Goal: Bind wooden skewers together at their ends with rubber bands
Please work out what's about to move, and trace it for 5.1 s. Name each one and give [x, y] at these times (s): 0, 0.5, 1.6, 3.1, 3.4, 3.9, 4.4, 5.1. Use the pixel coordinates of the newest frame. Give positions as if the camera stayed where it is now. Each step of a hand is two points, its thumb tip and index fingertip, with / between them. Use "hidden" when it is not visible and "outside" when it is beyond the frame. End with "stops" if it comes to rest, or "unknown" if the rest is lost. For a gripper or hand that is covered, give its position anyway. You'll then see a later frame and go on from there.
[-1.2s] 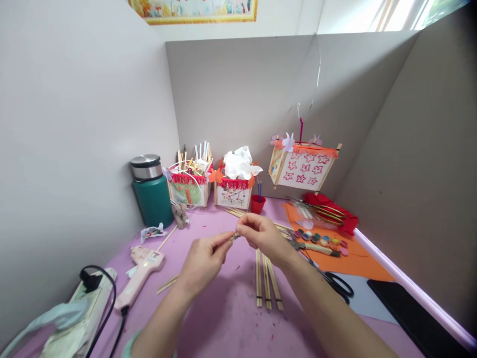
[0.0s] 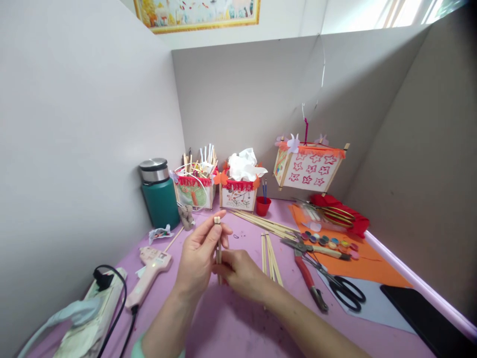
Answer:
wooden skewer: [217, 250] [218, 253] [220, 269] [224, 247] [223, 248] [223, 249] [222, 255] [216, 254]
wooden skewer with dark marks: [220, 250] [221, 253] [222, 269] [227, 247] [226, 248] [225, 249] [223, 255] [218, 254]
small black rubber band: [217, 223] [220, 222] [213, 225] [225, 211] [226, 213] [223, 213] [224, 208] [210, 210]
left hand: [221, 226]/[223, 214] [222, 226]/[226, 220] [213, 222]/[222, 216] [230, 234]/[232, 230] [228, 231]/[232, 228] [228, 230]/[230, 228] [230, 235]/[228, 227] [220, 229]/[218, 228]
right hand: [216, 268]/[220, 277] [216, 272]/[215, 278] [219, 291]/[218, 298] [223, 266]/[222, 275] [222, 266]/[224, 276] [222, 267]/[224, 278] [219, 271]/[218, 281] [221, 265]/[212, 284]

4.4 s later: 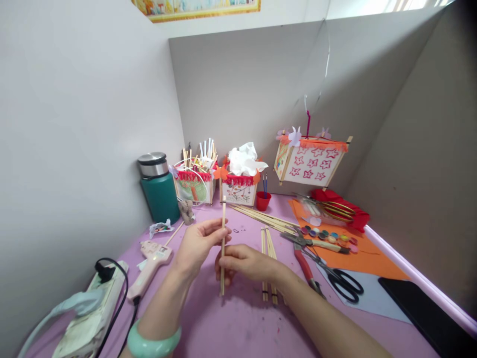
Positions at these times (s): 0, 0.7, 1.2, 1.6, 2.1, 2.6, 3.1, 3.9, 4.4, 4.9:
wooden skewer: [223, 249] [217, 248] [219, 237] [213, 232] [209, 213] [206, 213] [213, 222] [213, 237] [199, 235] [194, 250]
wooden skewer with dark marks: [224, 249] [219, 248] [222, 235] [216, 230] [212, 211] [207, 210] [215, 220] [216, 237] [232, 232] [229, 234]
small black rubber band: [224, 202] [210, 204] [210, 197] [199, 197] [195, 182] [187, 184] [197, 186] [201, 198] [206, 204] [202, 211]
left hand: [231, 229]/[228, 221] [220, 223]/[219, 222] [224, 228]/[224, 227] [218, 223]/[217, 223] [217, 217]/[218, 214] [213, 214]/[216, 208] [217, 217]/[218, 211] [206, 211]/[210, 208] [208, 215]/[206, 212] [207, 215]/[208, 214]
right hand: [220, 264]/[219, 273] [222, 258]/[213, 277] [224, 259]/[220, 272] [229, 257]/[220, 265] [227, 248]/[222, 252] [225, 248]/[229, 249] [228, 245]/[230, 258] [224, 256]/[223, 268] [232, 233]/[229, 244] [227, 238]/[222, 247]

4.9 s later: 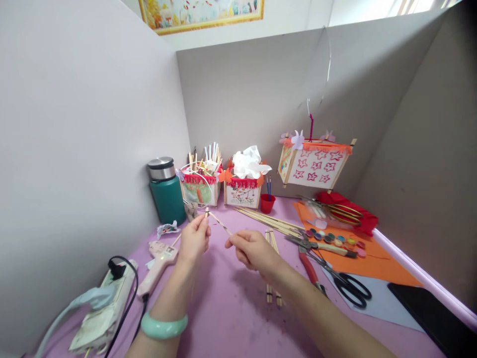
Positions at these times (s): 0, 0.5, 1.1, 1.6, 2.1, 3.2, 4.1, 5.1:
wooden skewer: [199, 251] [207, 278] [210, 283] [213, 282] [217, 286] [218, 281] stops
wooden skewer with dark marks: [233, 236] [260, 238] [271, 225] [273, 224] [271, 228] [277, 245] [281, 248] [280, 257]
small black rubber band: [207, 213] [228, 233] [236, 234] [238, 234] [236, 231] [239, 240] [242, 241] [238, 244]
left hand: [212, 217]/[212, 215] [230, 235]/[232, 234] [235, 243]/[242, 236] [236, 243]/[244, 237] [238, 241]/[243, 234] [242, 242]/[237, 239] [241, 244]/[238, 239] [232, 244]/[236, 247]
right hand: [231, 239]/[226, 248] [263, 239]/[268, 247] [271, 225]/[270, 228] [274, 226]/[275, 228] [267, 229]/[266, 229] [245, 242]/[240, 237] [250, 241]/[245, 243] [247, 245]/[241, 246]

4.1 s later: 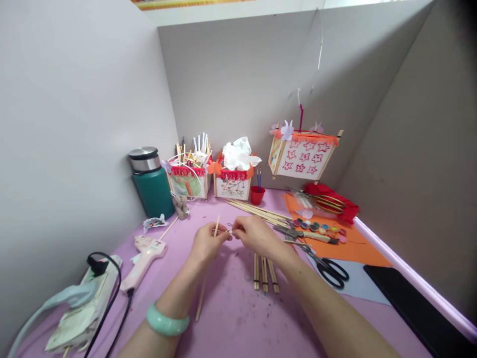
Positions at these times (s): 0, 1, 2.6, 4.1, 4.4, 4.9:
wooden skewer: [208, 268] [206, 270] [216, 258] hidden [212, 249] [210, 246]
wooden skewer with dark marks: [268, 238] [267, 246] [233, 231] [198, 212] [200, 212] [201, 205]
left hand: [230, 235]/[227, 230] [221, 235]/[225, 238] [238, 227]/[241, 236] [212, 224]/[224, 229] [224, 242]/[232, 238] [223, 241]/[229, 235]
right hand: [238, 231]/[233, 234] [236, 236]/[229, 237] [236, 204]/[235, 204] [198, 220]/[200, 226] [167, 233]/[165, 235] [169, 223]/[169, 224]

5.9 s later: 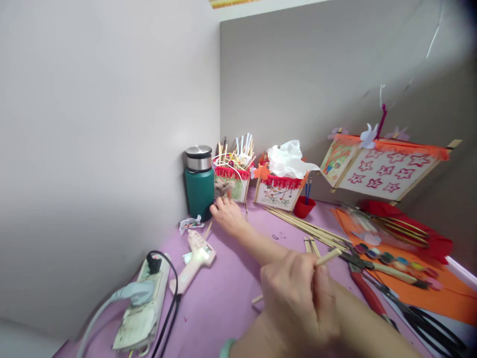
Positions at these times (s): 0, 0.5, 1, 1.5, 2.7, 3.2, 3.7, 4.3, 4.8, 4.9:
wooden skewer: [297, 275] [292, 273] [267, 253] [279, 274] [334, 292] [272, 256] [275, 246] [274, 261] [272, 261] [271, 255]
wooden skewer with dark marks: [247, 209] [249, 219] hidden [443, 286] [289, 239] [282, 225] stops
wooden skewer: hidden hidden hidden hidden hidden hidden [317, 231] [313, 226] [316, 221] [310, 225]
gray plush figure on a stick: [223, 189] [227, 191] [228, 199] stops
left hand: [319, 275]/[328, 268] [308, 270]/[322, 254] [269, 220]/[271, 222] [282, 231]/[280, 230] [344, 282]/[356, 299] [275, 223]/[277, 220] [281, 228]/[278, 223] [277, 226]/[276, 223] [275, 225]/[274, 222] [275, 224]/[273, 219]
right hand: [216, 212]/[215, 210] [227, 194]/[226, 196] [304, 219]/[289, 216] [289, 239]/[285, 239] [251, 228]/[250, 237] [289, 221]/[290, 215] [308, 222]/[308, 218] [308, 220]/[297, 220] [310, 222]/[309, 223] [307, 222]/[299, 218]

